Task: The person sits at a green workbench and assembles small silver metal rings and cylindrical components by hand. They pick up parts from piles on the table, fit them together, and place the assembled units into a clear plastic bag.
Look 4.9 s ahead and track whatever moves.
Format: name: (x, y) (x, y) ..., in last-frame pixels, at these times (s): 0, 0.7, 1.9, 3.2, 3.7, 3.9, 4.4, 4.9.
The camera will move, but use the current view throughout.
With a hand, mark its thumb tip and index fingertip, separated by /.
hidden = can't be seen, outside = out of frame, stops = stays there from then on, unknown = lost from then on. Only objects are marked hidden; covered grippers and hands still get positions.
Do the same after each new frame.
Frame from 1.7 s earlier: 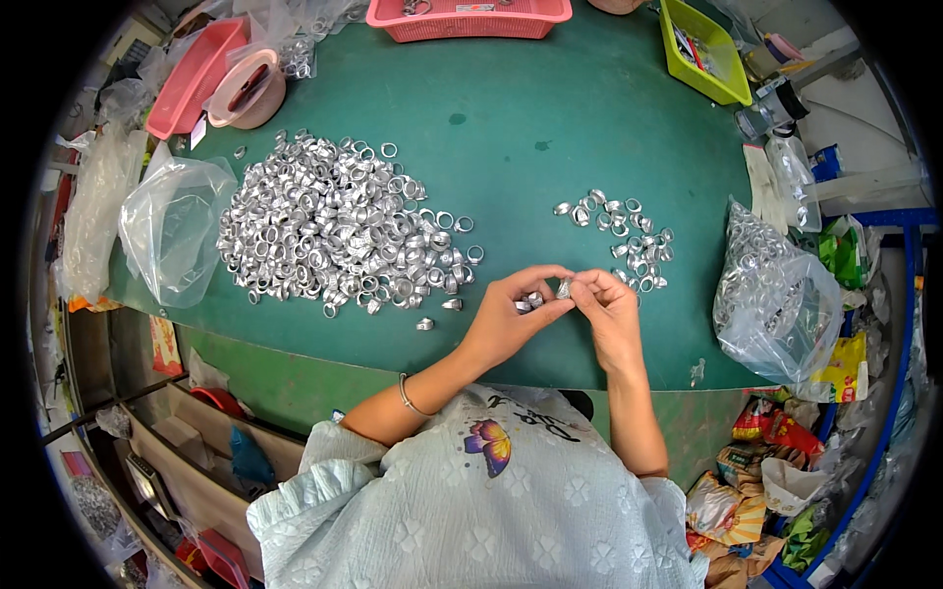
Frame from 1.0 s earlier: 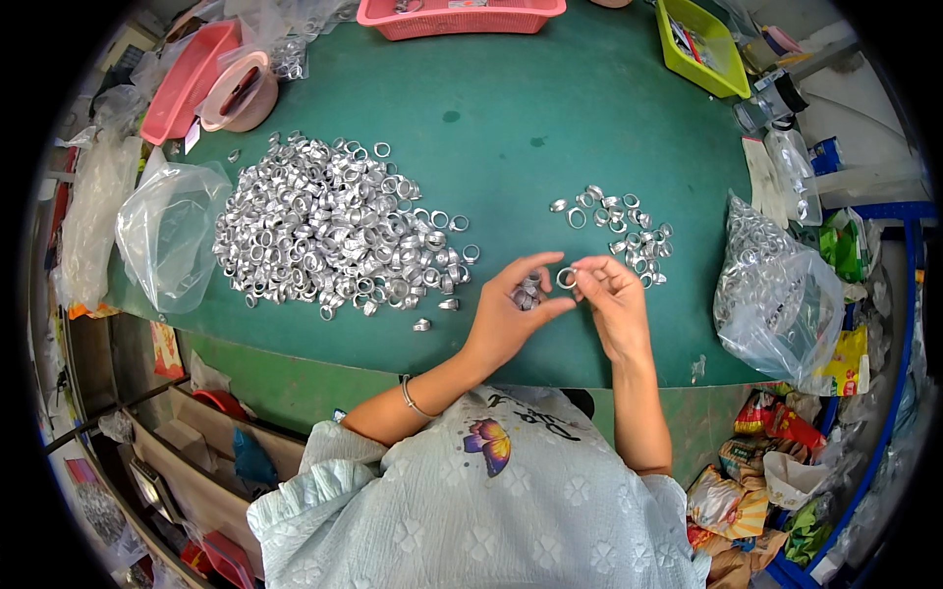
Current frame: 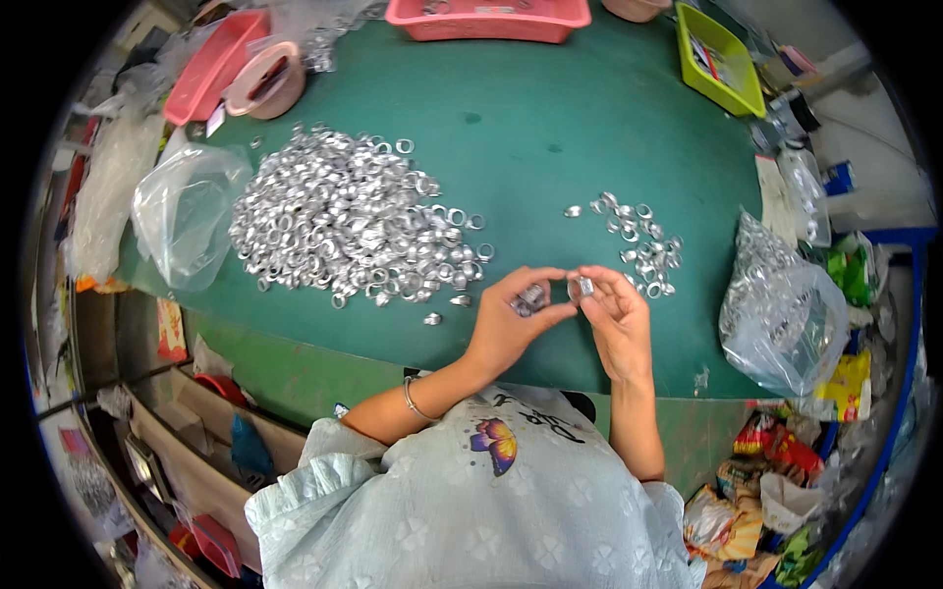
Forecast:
handful of silver rings: (529, 300) hidden (352, 344) (411, 315) (341, 374) (317, 395) (267, 441) (583, 331)
silver ring: (581, 287) (159, 434) hidden hidden hidden hidden hidden hidden
silver ring: hidden hidden (632, 263) (429, 285) hidden hidden hidden hidden
silver ring: hidden hidden hidden hidden hidden hidden (616, 272) (619, 325)
left hand: (571, 313)/(567, 285) (166, 428)/(157, 426) (336, 309)/(350, 303) (440, 302)/(428, 271) outside outside (237, 426)/(237, 400) (621, 343)/(627, 307)
right hand: (586, 303)/(586, 273) (524, 305)/(517, 286) (627, 277)/(629, 261) (638, 258)/(653, 239) (623, 252)/(641, 247) (623, 256)/(643, 248) (629, 290)/(636, 257) (619, 340)/(639, 307)

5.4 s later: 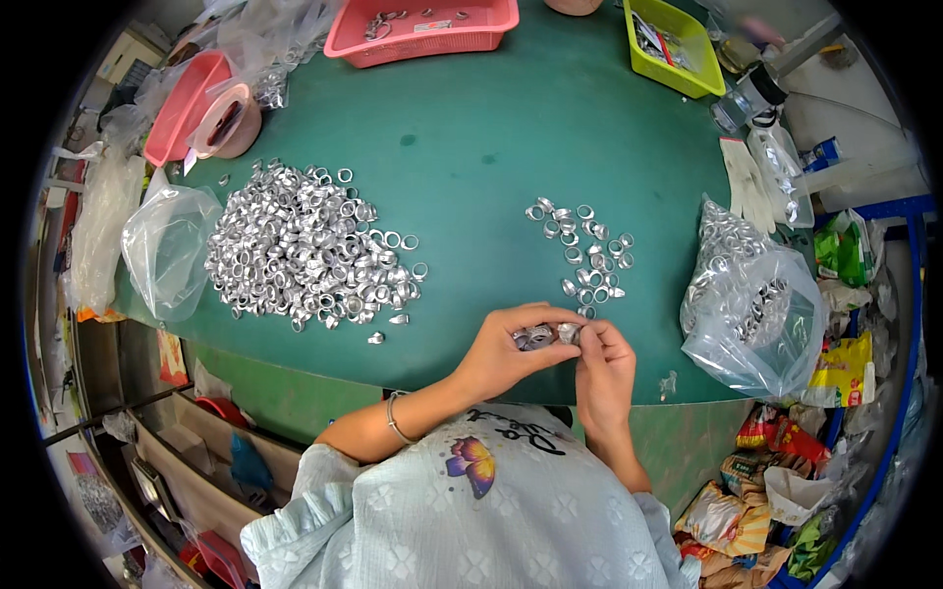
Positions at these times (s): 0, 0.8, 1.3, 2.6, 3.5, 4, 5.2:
handful of silver rings: (533, 337) (533, 334) (526, 367) (528, 363) hidden hidden hidden
silver ring: (567, 333) (599, 330) (558, 339) hidden hidden hidden hidden
silver ring: (586, 312) (586, 312) (586, 312) (562, 331) hidden hidden hidden
silver ring: hidden (600, 295) (600, 295) (600, 295) (599, 309) (582, 322) (539, 318)
left hand: (569, 346)/(579, 318) (562, 341)/(569, 320) (549, 340)/(572, 338) (542, 329)/(568, 333) (371, 239)/(385, 218) (503, 297)/(517, 263) (545, 331)/(554, 306)
right hand: (586, 329)/(575, 326) (590, 342)/(601, 336) (604, 330)/(614, 314) (586, 320)/(595, 306) (610, 310)/(604, 294) (578, 330)/(590, 307) (585, 307)/(589, 291)

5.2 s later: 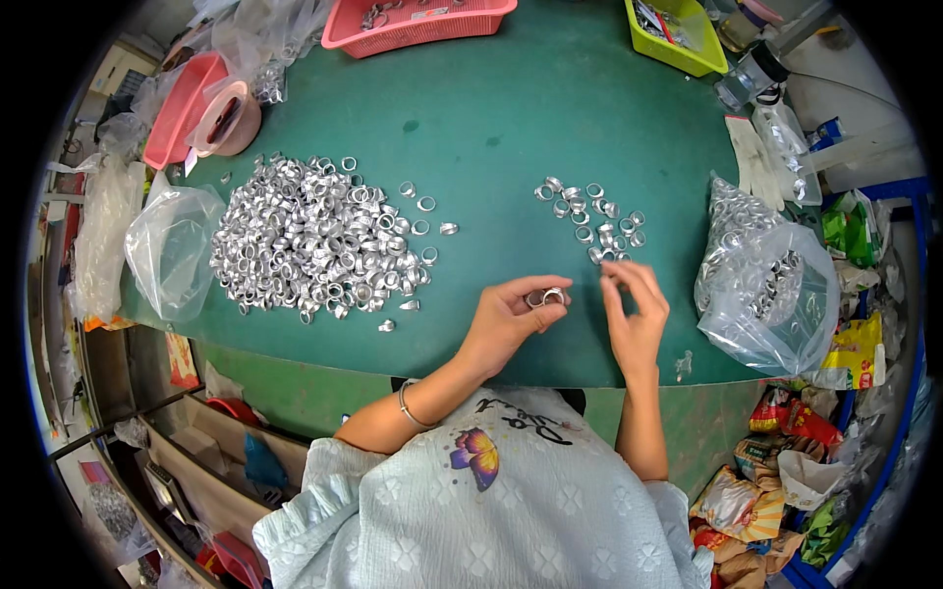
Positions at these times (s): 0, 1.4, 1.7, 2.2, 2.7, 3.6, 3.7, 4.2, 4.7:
handful of silver rings: (536, 299) (552, 319) (546, 340) (554, 332) (563, 324) (549, 314) (552, 315) (567, 303) (551, 324)
silver ring: hidden (623, 261) (623, 262) (607, 296) (581, 303) hidden hidden hidden hidden
silver ring: hidden (613, 272) (613, 272) (613, 272) (613, 272) (568, 295) hidden hidden hidden
silver ring: hidden (637, 238) (637, 238) (637, 238) (637, 238) (637, 238) (642, 242) (603, 294) (584, 302)
left hand: (560, 311)/(568, 285) (573, 326)/(591, 311) (561, 303)/(588, 306) (569, 302)/(583, 296) (569, 295)/(587, 294) (564, 276)/(581, 297) (566, 278)/(579, 300) (602, 307)/(607, 278) (578, 294)/(600, 299)
right hand: (599, 286)/(603, 269) (602, 323)/(621, 303) (608, 284)/(627, 257) (604, 306)/(619, 280) (610, 306)/(627, 274) (639, 261)/(645, 244) (639, 251)/(648, 241) (622, 289)/(606, 296) (633, 244)/(633, 234)

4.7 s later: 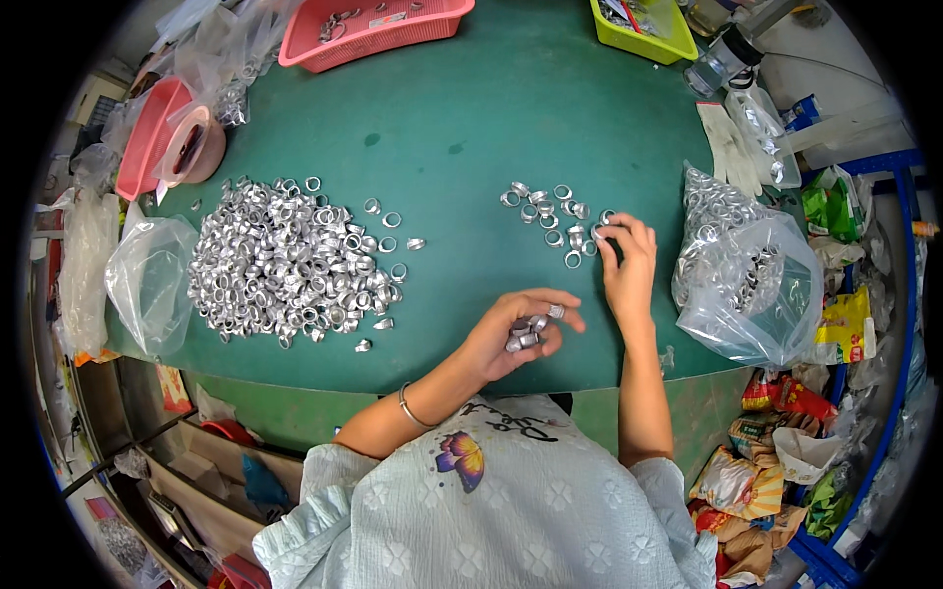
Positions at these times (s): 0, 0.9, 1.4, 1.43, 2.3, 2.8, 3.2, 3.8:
handful of silver rings: (525, 334) (521, 325) (523, 302) (523, 302) (523, 333) (500, 285) (442, 111) (520, 297)
silver ring: (598, 231) (539, 300) hidden hidden hidden hidden hidden hidden
silver ring: (607, 216) (598, 242) (582, 293) (582, 293) (586, 330) (553, 271) hidden hidden
silver ring: hidden (589, 253) (589, 253) (589, 253) (589, 253) (589, 253) (585, 265) (580, 283)
left hand: (549, 302)/(573, 304) (540, 295)/(568, 291) (553, 296)/(562, 280) (554, 298)/(563, 281) (574, 344)/(580, 316) (535, 267)/(540, 254) (432, 60)/(457, 65) (551, 301)/(553, 273)
right hand: (605, 243)/(605, 233) (597, 251)/(592, 234) (599, 291)/(568, 280) (598, 292)/(568, 280) (600, 336)/(594, 320) (584, 299)/(579, 289) (589, 278)/(591, 263) (594, 286)/(577, 272)

